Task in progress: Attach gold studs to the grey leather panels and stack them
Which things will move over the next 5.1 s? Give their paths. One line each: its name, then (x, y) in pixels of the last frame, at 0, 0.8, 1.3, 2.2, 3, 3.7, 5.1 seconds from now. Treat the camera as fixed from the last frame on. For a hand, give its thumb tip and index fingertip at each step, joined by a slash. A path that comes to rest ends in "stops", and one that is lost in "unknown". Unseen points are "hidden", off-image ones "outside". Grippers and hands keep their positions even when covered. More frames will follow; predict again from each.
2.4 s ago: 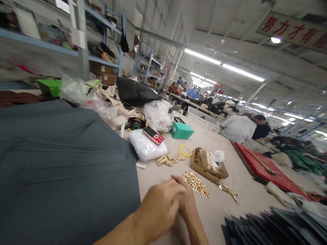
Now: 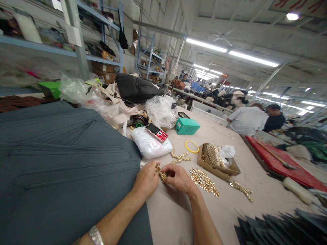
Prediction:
strip of gold studs: (161, 174) (162, 177) (161, 176) (161, 177) (160, 187) (163, 186) (178, 182)
left hand: (154, 172)/(160, 165) (159, 178)/(166, 170) (162, 182)/(165, 168) (166, 166)/(162, 160) (160, 173)/(165, 168) (162, 186)/(161, 185) (163, 164)/(162, 167)
right hand: (165, 179)/(160, 175) (163, 175)/(162, 174) (161, 173)/(162, 171) (158, 176)/(157, 162) (165, 191)/(160, 187) (164, 188)/(165, 188) (177, 166)/(177, 165)

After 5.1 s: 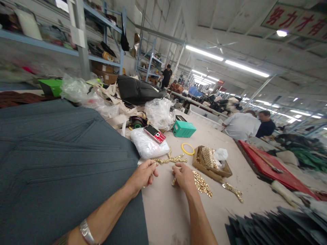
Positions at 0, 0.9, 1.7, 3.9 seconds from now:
strip of gold studs: (174, 181) hidden hidden (166, 204)
grey leather panel: (77, 204) (77, 204) (77, 204) outside
left hand: (160, 163)/(159, 167) (158, 172)/(164, 161) (154, 171)/(159, 162) unknown
right hand: (173, 166)/(174, 166) (163, 173)/(157, 170) (160, 173)/(152, 168) outside

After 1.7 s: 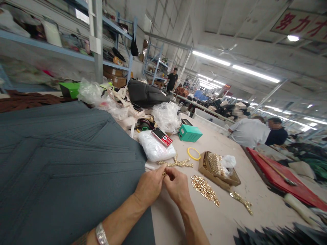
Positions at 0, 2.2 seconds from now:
grey leather panel: (87, 208) outside
right hand: (167, 176)/(160, 171) outside

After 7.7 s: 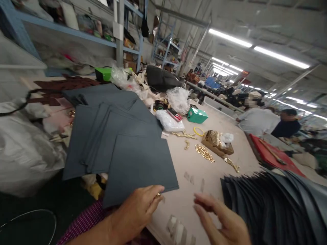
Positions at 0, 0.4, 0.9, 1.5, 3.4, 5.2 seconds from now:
grey leather panel: (141, 167) (141, 167) (136, 166) (137, 168) (168, 176) (182, 172)
handful of gold studs: (158, 195) (132, 194) (97, 192) hidden hidden hidden
left hand: (162, 195)/(167, 193) (132, 201)/(144, 198) (114, 184)/(121, 180) (129, 163)/(133, 163) (153, 205)/(160, 183) unknown
right hand: (186, 209)/(183, 201) (137, 196)/(133, 199) (141, 160)/(141, 162) (134, 159)/(137, 163) unknown

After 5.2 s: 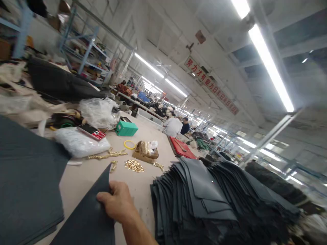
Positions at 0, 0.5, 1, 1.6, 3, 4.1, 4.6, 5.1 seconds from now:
grey leather panel: (89, 218) (207, 167) (202, 181) stops
grey leather panel: (26, 184) (26, 184) (26, 184) (26, 184) outside hidden hidden (89, 234)
right hand: (95, 193)/(98, 194) (220, 158)/(216, 157) (177, 183)/(176, 176) outside outside unknown

